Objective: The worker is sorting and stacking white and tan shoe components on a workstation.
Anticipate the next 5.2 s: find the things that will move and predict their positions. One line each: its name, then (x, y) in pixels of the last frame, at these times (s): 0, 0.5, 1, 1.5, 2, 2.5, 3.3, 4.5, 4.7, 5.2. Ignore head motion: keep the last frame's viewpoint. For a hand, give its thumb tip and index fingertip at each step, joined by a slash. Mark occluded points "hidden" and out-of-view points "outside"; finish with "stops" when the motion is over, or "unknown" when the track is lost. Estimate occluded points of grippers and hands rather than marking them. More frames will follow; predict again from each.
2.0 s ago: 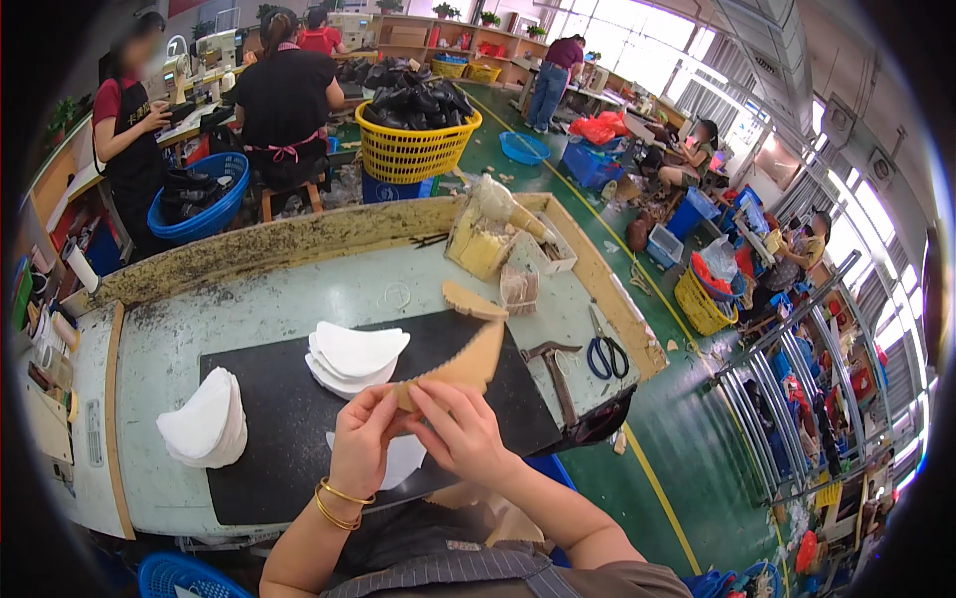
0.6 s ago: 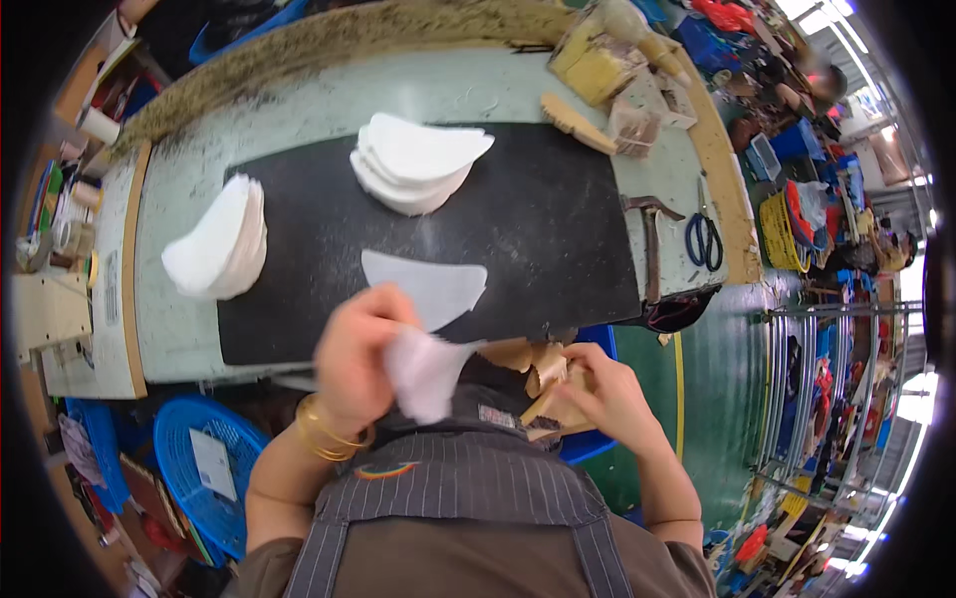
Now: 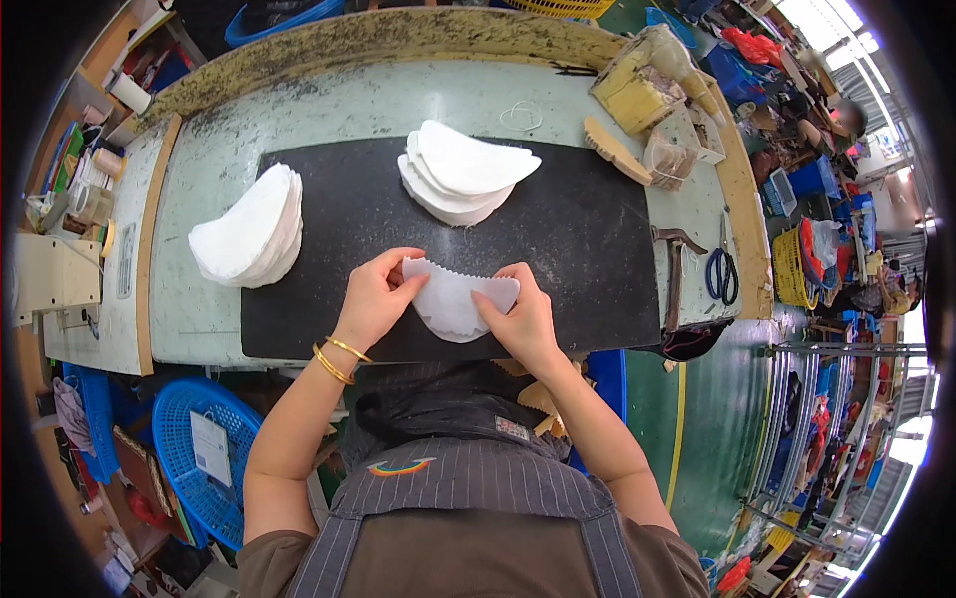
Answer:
white curved fabric piece: hidden hidden (458, 347) (448, 268) (427, 296) (427, 296) (427, 296) (427, 296) (427, 296) (432, 305)
serrated white adhesive piece: (456, 299) (459, 300) (454, 346) hidden hidden hidden hidden hidden hidden hidden
stack of tan serrated pieces: (615, 151) (615, 151) (607, 152) (573, 219) (550, 245) (552, 229) (575, 234) stops
serrated white adhesive piece: hidden hidden hidden hidden (578, 230) (600, 225) (514, 251) (513, 361) (514, 364) (440, 302)
tan backing paper: hidden hidden hidden hidden (579, 227) (565, 236) (523, 263) (568, 408) (544, 416) hidden
left hand: (424, 281)/(423, 259) (425, 292)/(434, 252) (454, 381)/(490, 351) (478, 352)/(459, 288) (534, 269)/(523, 245) (571, 285)/(565, 251) (517, 282)/(536, 262) (486, 367)/(492, 373) (486, 359)/(485, 319) (410, 289)/(402, 272)
right hand: (479, 296)/(499, 282) (482, 302)/(504, 282) (594, 161)/(607, 153) (551, 251)/(553, 226) (570, 245)/(569, 234) (631, 229)/(628, 221) (539, 284)/(541, 262) (548, 432)/(561, 372) (543, 362)/(558, 334) (468, 296)/(485, 283)

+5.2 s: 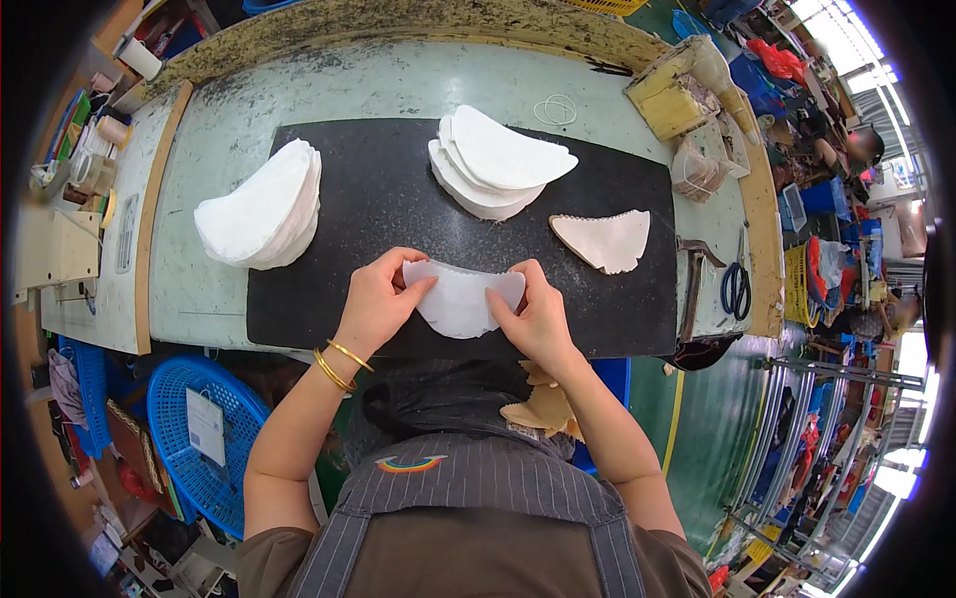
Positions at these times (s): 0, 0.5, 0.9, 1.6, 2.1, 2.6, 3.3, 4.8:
serrated white adhesive piece: (460, 299) (467, 299) (462, 315) (256, 208) stops
white curved fabric piece: hidden hidden hidden (491, 149) (498, 152) (494, 135) (492, 141) (568, 146)
left hand: (430, 283)/(421, 264) (424, 287)/(432, 245) (452, 359)/(473, 318) (432, 199)/(423, 178) (476, 167)/(474, 161) (481, 179)/(474, 164) (479, 161)/(459, 157) (499, 240)/(473, 189)
right hand: (490, 295)/(508, 282) (489, 301)/(505, 292) (551, 262)/(568, 252) (513, 180)/(516, 169) (522, 172)/(518, 169) (512, 163)/(522, 154) (505, 184)/(505, 164) (581, 225)/(588, 212)

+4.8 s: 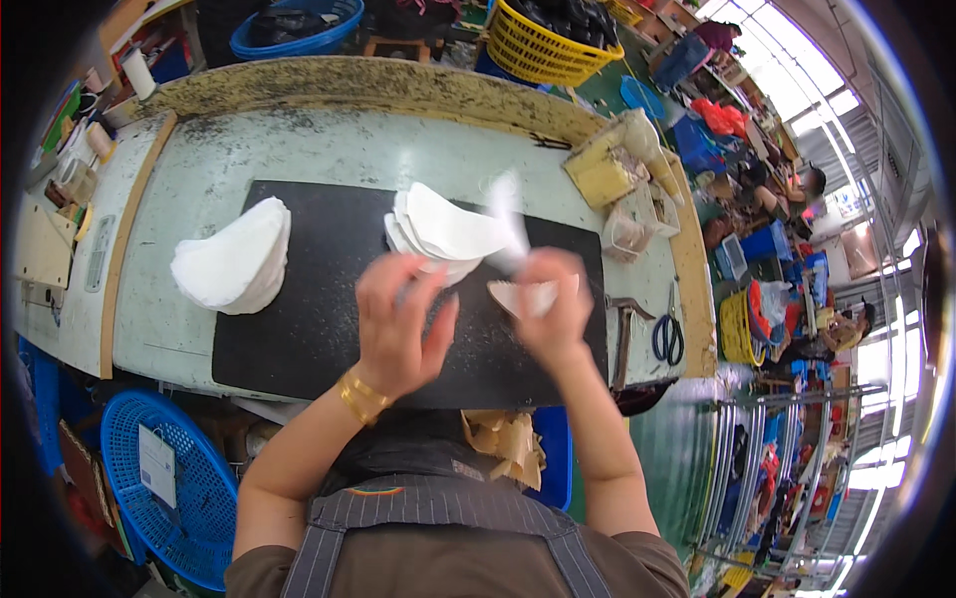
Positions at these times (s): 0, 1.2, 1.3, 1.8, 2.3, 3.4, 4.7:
stack of tan serrated pieces: (529, 296) (526, 299) (535, 294) (539, 309) (547, 303) stops
white curved fabric piece: (506, 221) (402, 349) (402, 349) (425, 351) (394, 344) stops
serrated white adhesive piece: hidden hidden hidden hidden (544, 301) (634, 311) (592, 418)
tan backing paper: hidden hidden hidden hidden (544, 301) hidden (592, 418)
left hand: (445, 302)/(425, 258) (503, 324)/(504, 309) (523, 332)/(521, 307) (465, 415)/(453, 371) (500, 324)/(495, 304) (517, 303)/(510, 288) (519, 394)/(523, 385)
right hand: (516, 290)/(522, 278) (537, 294)/(535, 296) (543, 293)/(541, 293) (553, 313)/(572, 297) (531, 320)/(534, 306) (657, 323)/(654, 320) (540, 433)/(564, 420)

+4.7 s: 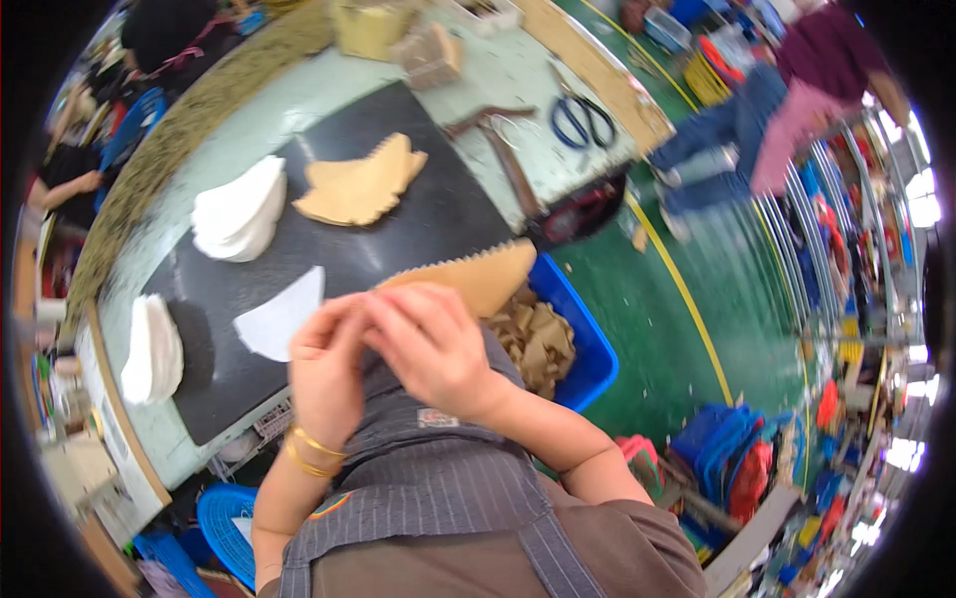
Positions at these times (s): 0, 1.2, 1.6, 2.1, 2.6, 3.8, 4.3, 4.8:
white curved fabric piece: (281, 317) hidden hidden (379, 372) (252, 313) (268, 333) (385, 363) (423, 343)
serrated white adhesive piece: (463, 280) (349, 366) (320, 385) (413, 280) (354, 258) (353, 294) (420, 332) (485, 289)
tan backing paper: (463, 280) (442, 361) (475, 360) (466, 376) (414, 364) (537, 303) (421, 272) (376, 286)
left hand: (344, 310)/(349, 295) (272, 337)/(281, 349) (273, 338)/(286, 350) (355, 377)/(354, 372) (284, 302)/(266, 275) (334, 349)/(357, 330) (407, 386)/(373, 323) (423, 374)/(425, 358)
right hand: (392, 338)/(387, 313) (431, 330)/(407, 332) (461, 344)/(469, 325) (452, 328)/(445, 318) (393, 299)/(397, 262) (543, 249)/(535, 264) (434, 319)/(437, 299) (528, 280)/(517, 240)

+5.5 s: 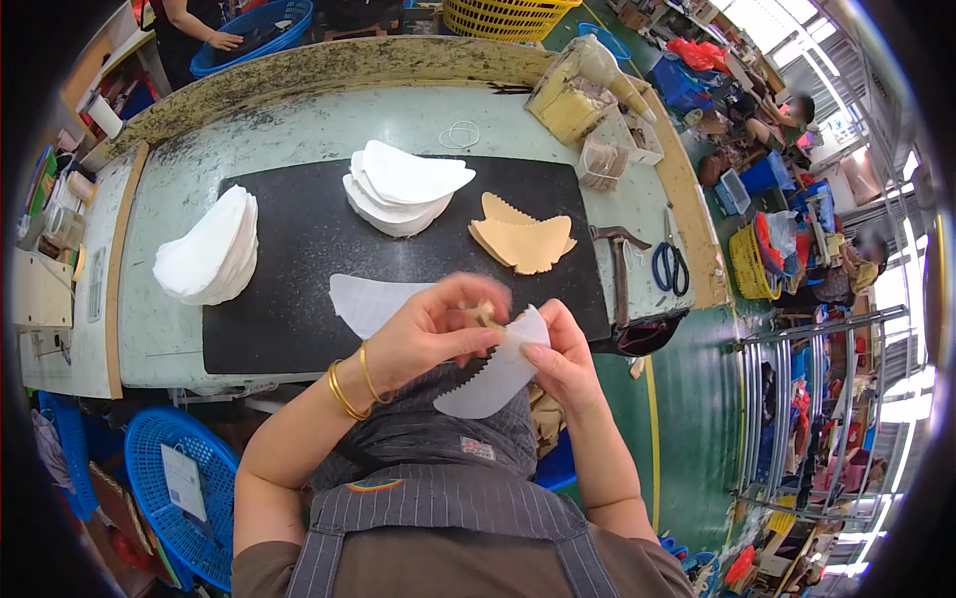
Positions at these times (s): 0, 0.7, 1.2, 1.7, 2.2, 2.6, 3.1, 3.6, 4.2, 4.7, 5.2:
white curved fabric piece: (373, 303) (373, 303) (373, 303) (459, 383) (498, 397) (380, 294) hidden hidden (397, 328) (372, 294) (372, 294)
serrated white adhesive piece: (497, 369) (624, 410) (414, 318) (462, 291) (540, 289) (496, 271) (380, 300) (390, 298) (397, 328) hidden hidden
tan backing paper: (481, 317) (537, 350) hidden hidden hidden hidden hidden hidden hidden hidden hidden
serrated white adhesive piece: hidden hidden hidden hidden hidden hidden hidden hidden (518, 224) (592, 221) (475, 250)
left hand: (479, 334)/(479, 315) (512, 359)/(517, 342) (383, 321)/(373, 312) (441, 398)/(452, 383) (458, 399)/(465, 383) (415, 356)/(405, 317) (351, 293)/(339, 297) (348, 305)/(336, 295) (401, 353)/(410, 326) (509, 293)/(494, 243) (460, 280)/(476, 266)
right hand: (530, 354)/(539, 333) (631, 404)/(631, 348) (435, 306)/(433, 292) (484, 282)/(485, 266) (572, 290)/(572, 268) (526, 264)/(524, 239) (401, 287)/(406, 276) (420, 284)/(432, 273) (501, 249)/(500, 239) (611, 231)/(606, 223) (479, 287)/(480, 255)

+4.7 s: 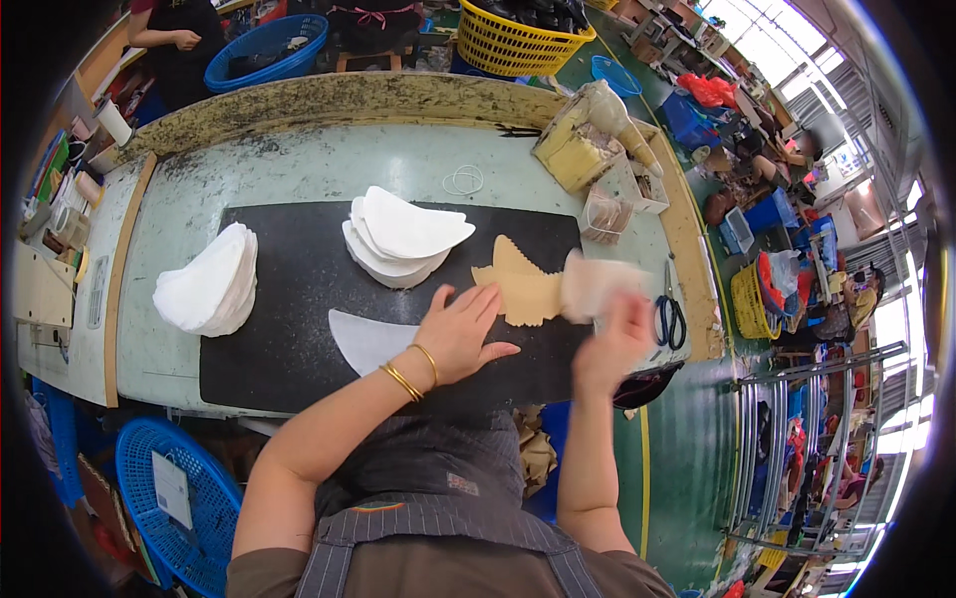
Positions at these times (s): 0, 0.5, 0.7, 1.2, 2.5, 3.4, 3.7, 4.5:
white curved fabric piece: (367, 341) (367, 341) (367, 341) (367, 341) hidden (263, 268) hidden hidden
serrated white adhesive piece: (602, 289) (485, 315) (476, 322) (504, 356) (393, 348) (272, 266) (211, 273) (211, 273)
left hand: (513, 351)/(502, 299) (466, 344)/(482, 330) (486, 355)/(506, 341) (480, 380)/(487, 386) (365, 331)/(359, 302) (247, 326)/(255, 280) (339, 276)/(330, 246) (416, 261)/(409, 239)
right hand: (619, 299)/(615, 290) (484, 352)/(488, 323) (512, 363)/(512, 336) (529, 344)/(512, 345) (415, 335)/(432, 324) (432, 260)/(424, 235) (435, 249)/(433, 240) (458, 216)/(458, 209)

